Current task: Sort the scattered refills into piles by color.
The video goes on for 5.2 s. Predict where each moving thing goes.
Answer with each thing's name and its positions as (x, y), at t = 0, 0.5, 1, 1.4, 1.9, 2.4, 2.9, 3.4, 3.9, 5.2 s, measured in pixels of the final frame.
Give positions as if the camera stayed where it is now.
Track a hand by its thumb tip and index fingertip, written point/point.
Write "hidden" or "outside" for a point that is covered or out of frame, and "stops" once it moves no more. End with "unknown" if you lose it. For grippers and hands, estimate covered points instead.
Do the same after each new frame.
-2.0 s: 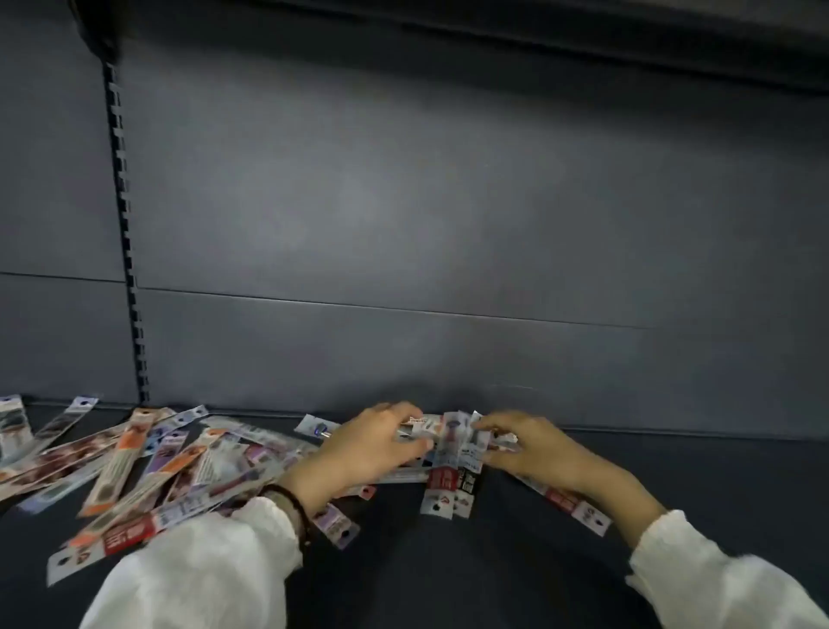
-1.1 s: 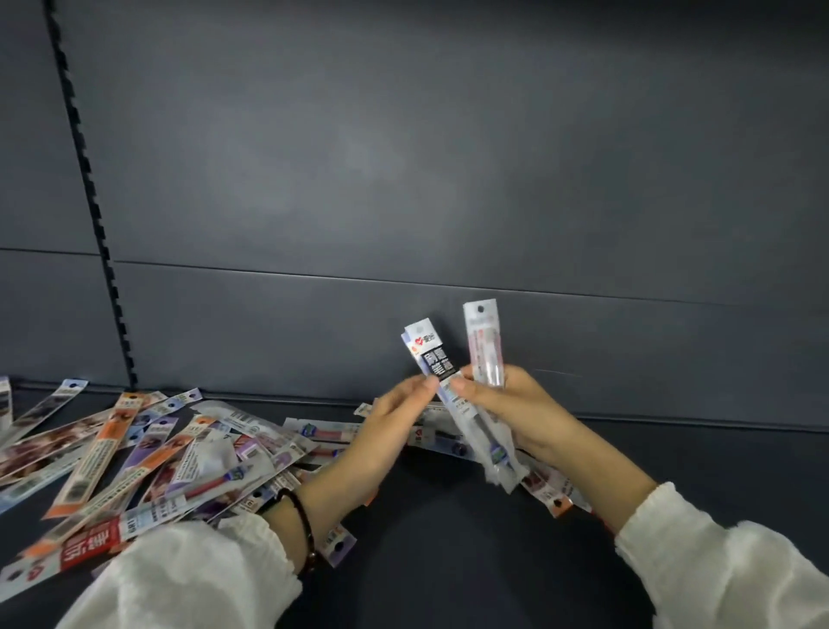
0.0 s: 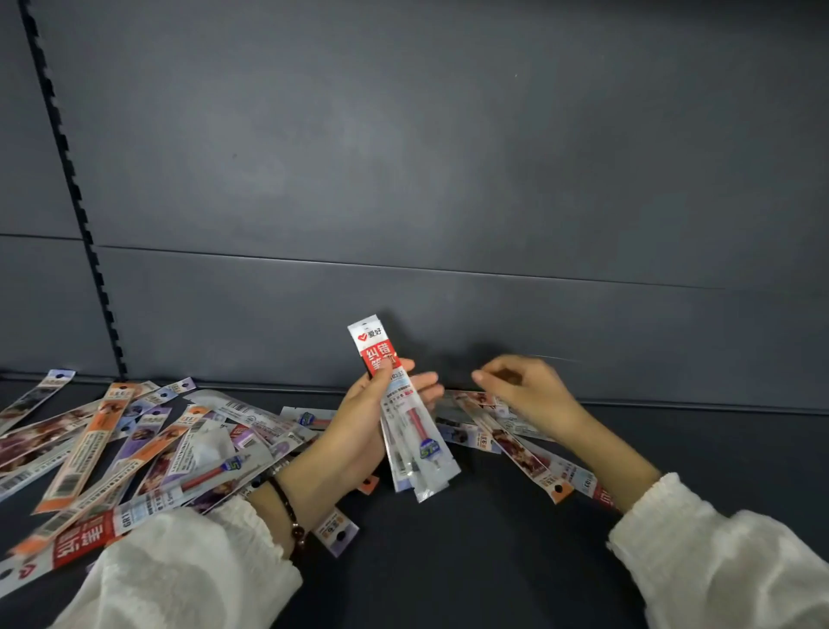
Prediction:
bundle of refill packets: (404, 409) (387, 423) (389, 431) (401, 446) (388, 432) (393, 432) (397, 443) (404, 458) (384, 424) (416, 448)
orange refill packet: (516, 450) (504, 442) (488, 379) (448, 420) (392, 402) (396, 406) (400, 418) (418, 409) hidden hidden
clear barcode refill packet: hidden hidden (507, 424) (507, 424) (495, 424) (490, 396) (488, 364) (444, 423) (394, 390) (427, 421)
red-label refill packet: (567, 472) (567, 472) hidden hidden hidden (588, 432) (553, 402) (536, 405) (535, 392) (489, 400)
left hand: (394, 358)/(422, 363) (395, 362)/(420, 372) (399, 368)/(419, 386) (447, 426)/(445, 406) (415, 370)/(431, 381) (420, 383)/(429, 391) (415, 368)/(428, 404) (450, 438)/(470, 427) (416, 363)/(437, 365) (457, 394)/(482, 404)
right hand: (472, 374)/(471, 378) (482, 423)/(484, 399) (490, 384)/(487, 381) (473, 399)/(469, 382) (514, 422)/(508, 406) (523, 408)/(526, 402) (524, 374)/(512, 369) (506, 369)/(488, 364) (523, 354)/(510, 338) (478, 355)/(462, 341)

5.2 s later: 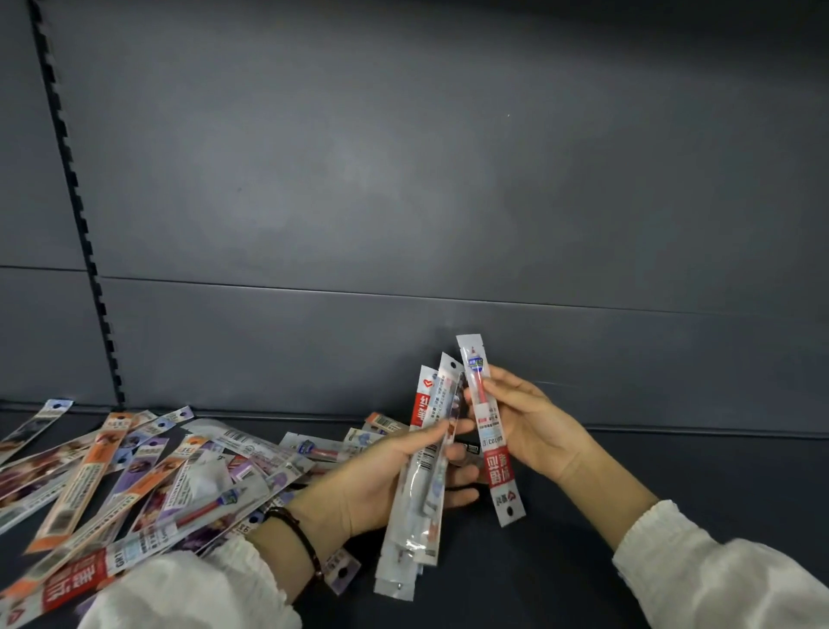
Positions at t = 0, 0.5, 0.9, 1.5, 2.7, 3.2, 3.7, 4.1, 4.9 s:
bundle of refill packets: (417, 480) (397, 459) (396, 449) (341, 418) (345, 423) (410, 471) (415, 468) (381, 428) (331, 409)
red-label refill packet: (490, 428) (488, 390) (447, 384) hidden hidden hidden hidden hidden hidden
blue refill packet: hidden (401, 411) (398, 411) (339, 376) (338, 384) (420, 402) (419, 384) (371, 361) (304, 356)
bunch of orange and blue refill packets: (454, 458) (454, 458) (454, 458) (454, 458) (516, 385) (456, 443) (428, 428) (390, 400) (320, 388)
pair of blue and red refill packets: hidden hidden hidden (409, 465) (409, 465) (409, 465) (409, 465) (409, 465) (431, 398)
left hand: (457, 424)/(482, 433) (418, 400)/(432, 406) (410, 399)/(426, 385) (349, 362)/(372, 373) (360, 367)/(363, 390) (438, 398)/(486, 429) (448, 446)/(475, 426) (417, 398)/(428, 389) (361, 370)/(369, 367)
right hand: (478, 383)/(461, 369) (508, 365)/(509, 361) (470, 397)/(476, 383) (463, 440)/(466, 441) (560, 347)/(559, 346) (466, 364)/(462, 376) (463, 372)/(468, 344) (463, 373)/(465, 358) (478, 419)/(482, 420)

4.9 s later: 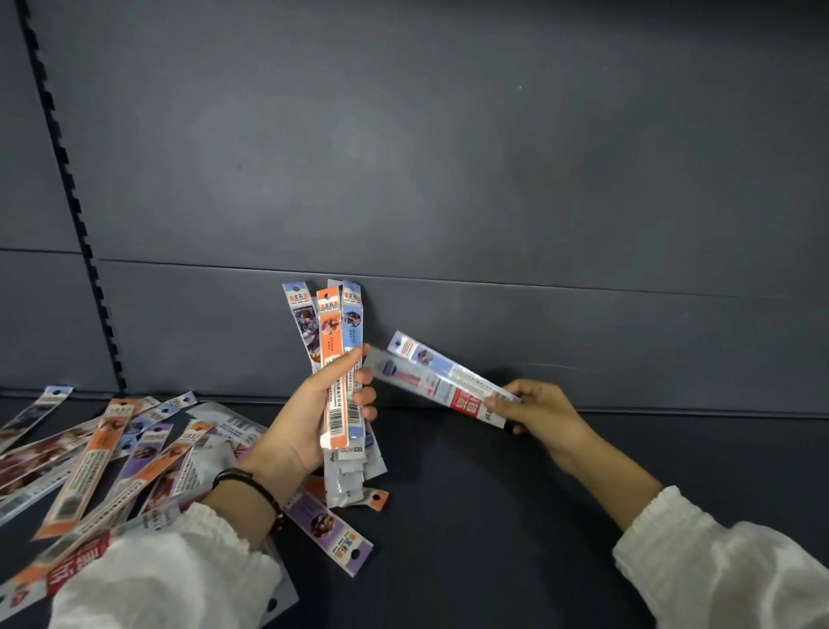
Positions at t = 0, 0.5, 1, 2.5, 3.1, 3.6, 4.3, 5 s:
bundle of refill packets: (339, 393) (361, 393) (364, 398) (66, 410) (114, 424) (112, 412) (66, 407) (64, 405)
bunch of orange and blue refill packets: (339, 370) (357, 377) (351, 372) hidden hidden hidden hidden hidden
pair of blue and red refill packets: (443, 381) (410, 358) (391, 369) hidden hidden hidden hidden hidden
clear barcode refill packet: hidden (238, 429) (238, 429) (204, 427) (225, 347) (130, 371) (26, 367) (24, 359)
red-label refill packet: (123, 534) (123, 534) (123, 534) (123, 534) (123, 534) (123, 534) (123, 534) (151, 500)
left hand: (371, 354)/(376, 351) (391, 368)/(398, 355) (375, 350)/(392, 348) (109, 357)/(113, 366) (138, 376)/(168, 369) (129, 371)/(149, 368) (105, 353)/(91, 367) (92, 350)/(87, 353)
right hand: (485, 403)/(490, 403) (448, 406)/(454, 407) (414, 426)/(422, 433) (240, 439)/(247, 426) (257, 353)/(276, 357) (159, 370)/(188, 367) (217, 405)/(231, 406) (179, 420)/(259, 404)

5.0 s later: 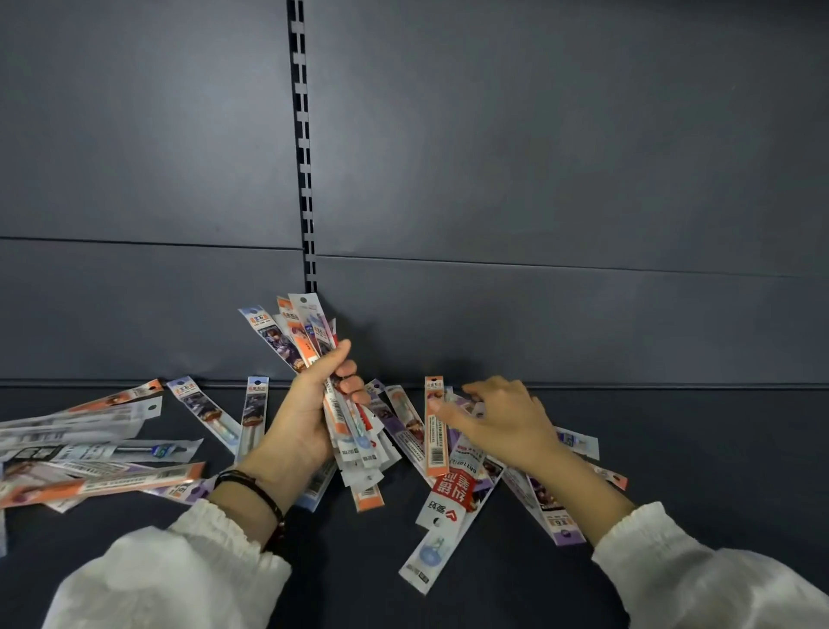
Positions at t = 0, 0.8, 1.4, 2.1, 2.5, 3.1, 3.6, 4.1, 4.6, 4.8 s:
bundle of refill packets: (334, 392) (342, 398) (356, 400) (388, 416) (406, 428) (402, 426) (396, 415) (401, 420) (369, 390) (372, 392)
red-label refill packet: (460, 473) (547, 479) (538, 462) (448, 381) (463, 390) (444, 388) (444, 374) (432, 388) (433, 304) (371, 302)
clear barcode refill packet: hidden hidden hidden (501, 430) (487, 463) (432, 490) (417, 408) (422, 422) (391, 386) (399, 398)
left hand: (353, 341)/(343, 343) (364, 349)/(353, 356) (383, 354)/(374, 357) (421, 382)/(436, 392) (454, 405)/(434, 395) (444, 405)/(441, 394) (427, 384)/(435, 373) (433, 391)/(446, 393) (382, 350)/(390, 340) (383, 350)/(395, 346)
right hand: (431, 404)/(460, 388) (460, 440)/(463, 422) (465, 374)/(465, 372) (464, 322)/(452, 326) (459, 329)/(452, 322) (457, 326)/(450, 324) (480, 331)/(478, 311) (462, 330)/(455, 320) (491, 331)/(486, 330) (449, 350)/(464, 342)

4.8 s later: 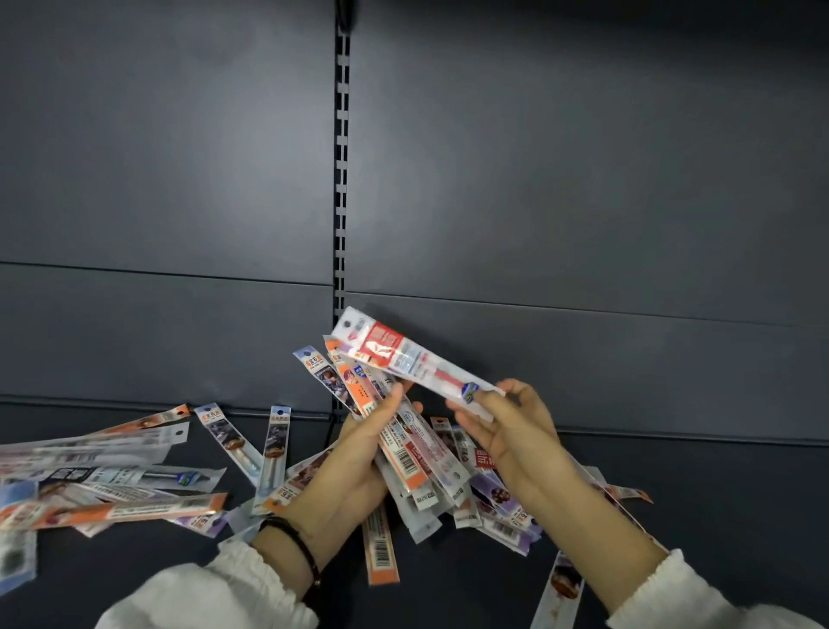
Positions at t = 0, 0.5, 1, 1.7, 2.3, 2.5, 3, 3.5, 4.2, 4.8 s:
bundle of refill packets: (395, 431) (375, 422) (368, 421) (387, 446) (422, 468) (401, 458) (376, 440) (384, 443) (419, 467) (389, 432)
red-label refill packet: (417, 363) (387, 386) (369, 397) (393, 416) hidden hidden hidden hidden hidden hidden
clear barcode refill packet: (421, 438) (416, 442) (411, 447) (506, 431) (450, 460) (414, 436) (380, 418) (396, 420) hidden hidden
orange refill packet: (456, 476) (456, 476) (456, 476) (456, 476) (456, 476) (456, 476) (470, 470) (500, 372) (472, 377) (409, 419)
red-label refill packet: (508, 466) (508, 466) (508, 466) (508, 466) (508, 466) (508, 466) (461, 470) (508, 441) (439, 454) (380, 422)
left hand: (408, 389)/(418, 385) (397, 381)/(415, 376) (389, 382)/(395, 380) (415, 381)/(414, 400) (469, 460)/(474, 451) (441, 435)/(448, 408) (408, 396)/(399, 386) (415, 405)/(412, 407) (460, 448)/(464, 435) (419, 392)/(426, 376)
right hand: (472, 392)/(488, 384) (403, 453)/(403, 441) (415, 452)/(419, 455) (511, 369)/(512, 369) (447, 376)/(446, 370) (452, 380)/(448, 375) (458, 488)/(453, 458) (483, 391)/(484, 365) (458, 380)/(452, 363) (397, 447)/(414, 362)

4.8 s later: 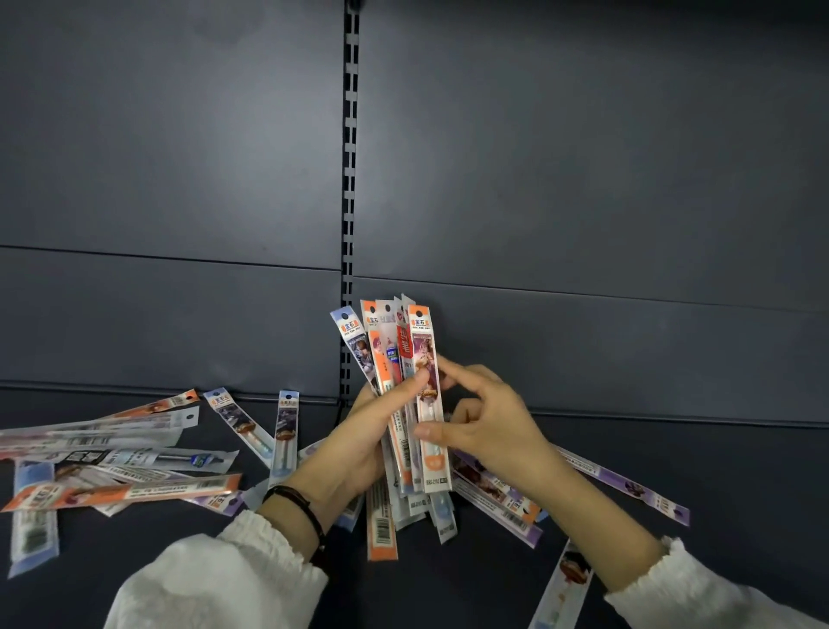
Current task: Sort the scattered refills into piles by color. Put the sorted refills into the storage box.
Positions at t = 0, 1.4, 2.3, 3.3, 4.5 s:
bundle of refill packets: (405, 412) (470, 423) (770, 457) (792, 473) (792, 473)
orange refill packet: (429, 398) (515, 451) outside hidden hidden
purple refill packet: hidden hidden (649, 482) (623, 476) (462, 411)
light blue refill packet: (566, 587) (566, 587) (566, 587) (566, 587) (545, 567)
orange refill packet: hidden (547, 495) (547, 495) (547, 495) (562, 489)
left hand: (432, 374)/(437, 359) (509, 461)/(500, 452) outside/(793, 411) (562, 456)/(545, 443) (453, 427)/(460, 432)
right hand: (411, 428)/(426, 345) (485, 350)/(518, 305) (816, 381)/(777, 395) (650, 505)/(637, 484) (564, 522)/(530, 461)

